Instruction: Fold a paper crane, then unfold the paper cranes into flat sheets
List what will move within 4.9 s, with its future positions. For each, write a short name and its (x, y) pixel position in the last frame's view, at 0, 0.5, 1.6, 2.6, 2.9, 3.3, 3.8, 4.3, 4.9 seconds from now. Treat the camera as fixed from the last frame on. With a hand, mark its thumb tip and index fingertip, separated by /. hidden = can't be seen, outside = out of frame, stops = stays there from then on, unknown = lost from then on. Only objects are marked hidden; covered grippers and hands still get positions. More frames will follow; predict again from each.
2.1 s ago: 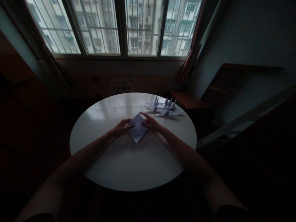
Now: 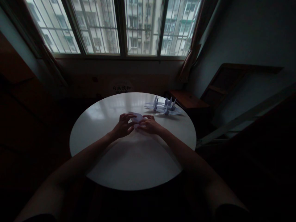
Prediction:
left hand: (132, 126)/(138, 124) (133, 126)/(137, 124) (132, 124)/(134, 122) (137, 134)/(140, 127) (136, 132)/(138, 123) (136, 131)/(137, 123) (134, 130)/(135, 122) (135, 131)/(136, 124) (136, 132)/(138, 125)
right hand: (138, 129)/(138, 128) (138, 129)/(137, 129) (142, 124)/(140, 126) (144, 125)/(141, 125) (143, 125)/(142, 124) (144, 124)/(144, 124) (145, 123)/(146, 124) (144, 120)/(147, 113) (148, 119)/(146, 117)

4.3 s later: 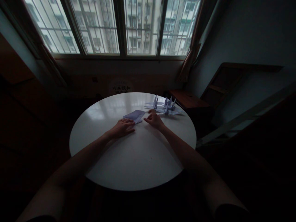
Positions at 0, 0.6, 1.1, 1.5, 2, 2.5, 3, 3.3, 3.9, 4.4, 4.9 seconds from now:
pale purple origami paper: (135, 117) (138, 120) (137, 120) (134, 120) (134, 121) (133, 122) (135, 125) (136, 126) (137, 126) stops
left hand: (135, 130)/(136, 124) (136, 132)/(138, 125) (134, 130)/(136, 124) (133, 127)/(131, 124) (131, 125)/(129, 123) (131, 124)/(128, 122) (131, 125)/(136, 122) (136, 132)/(137, 123) (137, 131)/(138, 122) (137, 138)/(139, 122) (137, 138)/(141, 126)
right hand: (144, 120)/(147, 113) (148, 118)/(146, 117) (149, 120)/(147, 119) (144, 125)/(142, 126) (143, 127)/(145, 129) (140, 129)/(145, 132) (140, 127)/(139, 123) (140, 130)/(138, 123) (138, 132)/(137, 124) (140, 130)/(137, 124) (140, 127)/(139, 124)

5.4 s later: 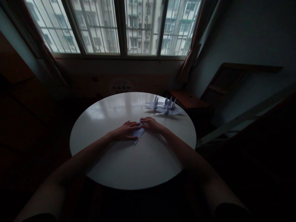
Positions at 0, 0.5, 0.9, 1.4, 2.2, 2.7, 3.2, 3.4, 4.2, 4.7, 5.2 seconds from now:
pale purple origami paper: (139, 131) (139, 128) (136, 125) (135, 122) (135, 127) (136, 129) (135, 128) (135, 128) (136, 126) (132, 118) (135, 131)
left hand: (137, 139)/(143, 127) (137, 135)/(140, 125) (133, 130)/(136, 125) (132, 126)/(134, 125) (132, 126)/(136, 123) (134, 129)/(135, 124) (134, 128)/(136, 123) (134, 128)/(136, 123) (135, 132)/(139, 125) (130, 117)/(131, 118) (135, 129)/(136, 125)
right hand: (141, 126)/(139, 122) (142, 124)/(139, 121) (141, 126)/(138, 125) (141, 127)/(139, 125) (140, 128)/(138, 125) (139, 132)/(137, 127) (139, 131)/(136, 126) (139, 134)/(136, 126) (138, 127)/(136, 127) (139, 122)/(137, 115) (140, 129)/(137, 127)

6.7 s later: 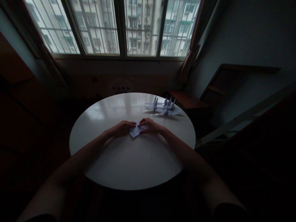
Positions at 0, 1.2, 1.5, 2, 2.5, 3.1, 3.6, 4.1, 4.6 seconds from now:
pale purple origami paper: (136, 131) (135, 130) (135, 130) (136, 129) (134, 127) (137, 129) (138, 127) (141, 122) (139, 121)
left hand: (131, 130)/(138, 127) (132, 138)/(138, 127) (132, 137)/(138, 127) (133, 134)/(137, 125) unknown
right hand: (140, 134)/(137, 127) (139, 130)/(138, 129) (139, 129)/(139, 130) (139, 124)/(142, 126) (139, 127)/(139, 125) (143, 127)/(142, 129) (143, 126)/(143, 128) (145, 120)/(145, 123) (147, 120)/(146, 111)

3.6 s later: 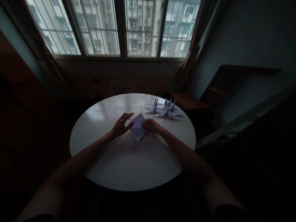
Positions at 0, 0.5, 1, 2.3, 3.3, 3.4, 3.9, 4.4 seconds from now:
pale purple origami paper: (138, 128) (141, 123) (139, 121) (139, 120) (140, 122) (140, 124) (140, 126) (135, 122)
left hand: (133, 124)/(134, 115) (139, 138)/(143, 134) (131, 125)/(135, 125) (136, 131)/(138, 130) (135, 133)/(138, 129) (135, 134)/(138, 130) (136, 134)/(138, 130) (134, 131)/(135, 129)
right hand: (143, 127)/(144, 128) (145, 121)/(145, 124) (148, 121)/(146, 112) (142, 127)/(143, 126) (143, 118)/(142, 119) (143, 119)/(142, 122) (142, 126)/(139, 125) (143, 126)/(140, 120)

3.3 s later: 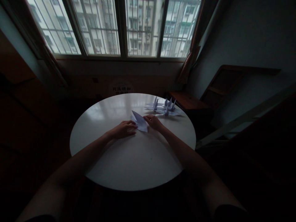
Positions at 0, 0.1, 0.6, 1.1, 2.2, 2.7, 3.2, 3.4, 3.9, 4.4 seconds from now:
pale purple origami paper: (140, 122) (141, 123) (140, 126) (135, 122) (138, 124) (137, 124) (141, 130) (139, 128) stops
right hand: (143, 118)/(142, 119) (143, 119)/(142, 122) (142, 126)/(140, 125) (143, 126)/(140, 120) (147, 126)/(143, 121) (145, 125)/(147, 127) (143, 128)/(140, 126) (142, 128)/(140, 126) (141, 130)/(138, 126) (140, 129)/(139, 123)

